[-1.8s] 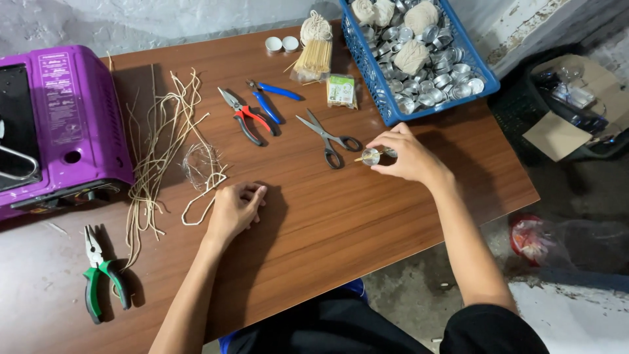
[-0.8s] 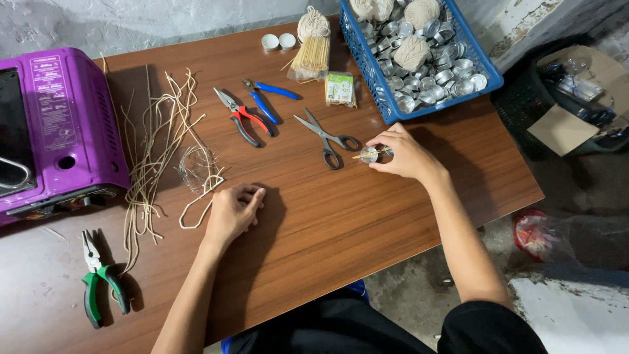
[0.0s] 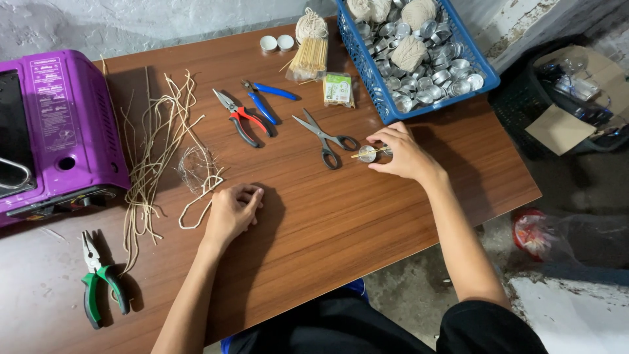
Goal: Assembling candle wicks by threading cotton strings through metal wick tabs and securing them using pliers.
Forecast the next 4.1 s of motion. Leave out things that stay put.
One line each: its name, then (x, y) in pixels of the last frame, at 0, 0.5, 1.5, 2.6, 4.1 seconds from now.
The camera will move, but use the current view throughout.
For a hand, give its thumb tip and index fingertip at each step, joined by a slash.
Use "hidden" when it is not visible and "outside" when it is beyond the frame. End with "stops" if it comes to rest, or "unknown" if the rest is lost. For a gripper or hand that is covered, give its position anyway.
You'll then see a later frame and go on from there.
empty aluminium tealight cup: hidden hidden (445, 56) (278, 196) (274, 201)
tangled coil of thin wire: (197, 169) (197, 169) (197, 169) (179, 170) (194, 176)
left hand: (259, 194)/(259, 194) (260, 194)/(260, 193) (260, 191)/(261, 194) (206, 190)/(198, 189) (182, 177)/(179, 172)
right hand: (372, 170)/(369, 143) (408, 148)/(409, 137) (439, 67)/(442, 64) (289, 209)/(279, 180) (219, 171)/(216, 157)

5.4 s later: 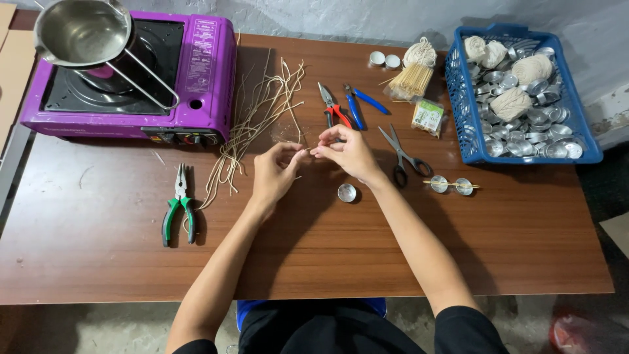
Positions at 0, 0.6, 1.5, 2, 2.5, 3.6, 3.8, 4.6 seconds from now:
blue-handled wire cutters: (360, 102) (360, 102) (355, 98) (366, 117) (333, 184) (330, 179) (329, 181) (335, 183)
tangled coil of thin wire: (289, 138) (290, 133) (290, 132) (288, 132) (288, 132) (288, 133) (288, 133) (277, 127)
knotted cotton string: (306, 150) (305, 145) (304, 143) (302, 142) (304, 144) (305, 146) (305, 146) (288, 141)
left hand: (307, 153)/(303, 147) (306, 149)/(295, 144) (306, 148)/(299, 145) (304, 148)/(299, 146) (308, 151)/(303, 145) (308, 153)/(303, 147) (307, 153)/(303, 147) (293, 147)/(282, 143)
right hand: (319, 149)/(320, 138) (327, 141)/(327, 127) (348, 121)/(368, 102) (373, 110)/(364, 114) (333, 178)/(325, 186) (332, 177)/(328, 190) (332, 174)/(331, 195) (337, 188)/(336, 176)

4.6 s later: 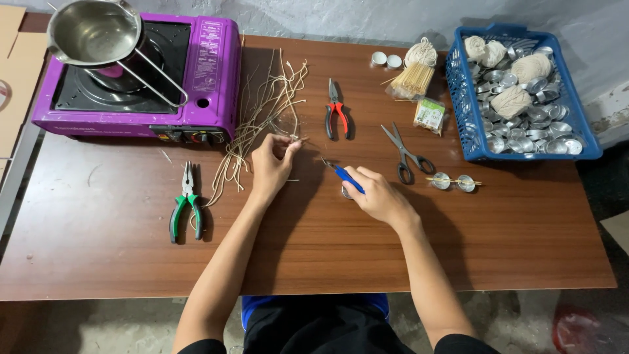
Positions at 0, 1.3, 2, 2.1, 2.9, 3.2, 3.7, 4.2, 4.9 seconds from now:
blue-handled wire cutters: (345, 176) (384, 127) (356, 88) (361, 96) stops
short piece of thin wire: hidden (290, 132) (314, 151) (314, 152) (316, 152) (316, 152) (316, 152) (316, 152) (336, 168)
pair of wooden toothpicks: hidden hidden hidden hidden hidden hidden (437, 133) (442, 142) (343, 175)
left hand: (301, 144)/(289, 141) (290, 135)/(294, 129) (315, 153)/(315, 148) (315, 153)/(315, 149) (316, 152)/(316, 149) (316, 153)/(317, 150) (316, 154)/(316, 151) (316, 153)/(316, 150) (338, 170)/(338, 165)
right hand: (344, 184)/(343, 172) (371, 142)/(389, 124) (347, 99)/(363, 86) (354, 99)/(365, 85) (432, 114)/(443, 109) (434, 132)/(443, 144) (438, 138)/(437, 143) (445, 157)/(449, 158) (356, 190)/(352, 188)

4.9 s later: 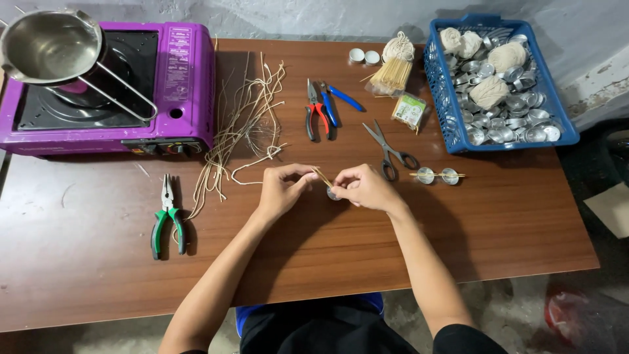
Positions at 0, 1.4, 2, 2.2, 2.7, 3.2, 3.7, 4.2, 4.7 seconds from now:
short piece of thin wire: (316, 173) (318, 173) (319, 174) (319, 173) (321, 174) (320, 174) (316, 186) (318, 175) (319, 176)
right hand: (338, 193)/(335, 192) (327, 175)/(322, 170) (329, 176)/(324, 165) (329, 175)/(324, 165) (328, 175)/(325, 165) (326, 174)/(322, 169) (329, 175)/(319, 175) (325, 177)/(320, 171) (324, 177)/(321, 171)

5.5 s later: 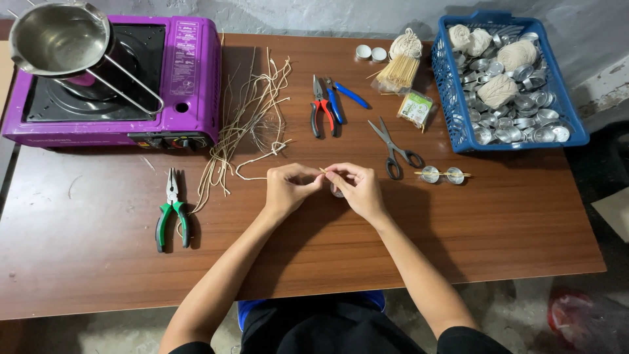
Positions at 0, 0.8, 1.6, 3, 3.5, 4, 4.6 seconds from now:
left hand: (324, 176)/(322, 172) (318, 182)/(311, 181) (322, 177)/(321, 172) (324, 182)/(323, 177) (324, 183)/(323, 176) (324, 185)/(323, 179) (327, 182)/(324, 170)

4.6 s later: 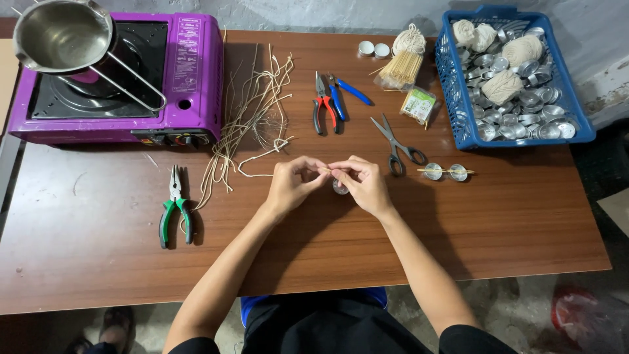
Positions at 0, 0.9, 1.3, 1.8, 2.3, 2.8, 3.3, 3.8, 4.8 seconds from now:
short piece of thin wire: (329, 170) (321, 173) (331, 168) (324, 179) (328, 170) (324, 175) (325, 176) (323, 181) (329, 175)
pair of wooden toothpicks: (331, 170) (325, 179) (336, 163) (327, 182) (333, 166) (330, 177) (328, 176) (326, 182) (331, 173)
left hand: (329, 178)/(326, 165) (320, 170)/(301, 163) (324, 176)/(310, 172) (322, 177)/(305, 170) (321, 178)/(303, 170) (311, 166)/(307, 175) (325, 183)/(322, 170) (324, 181)/(324, 180) (326, 180)/(328, 173)
right hand: (332, 171)/(329, 166) (327, 176)/(328, 176) (339, 163)/(337, 163) (329, 179)/(329, 181) (336, 166)/(336, 168) (333, 177)/(336, 180) (331, 177)/(331, 178) (326, 182)/(326, 183) (334, 172)/(332, 176)

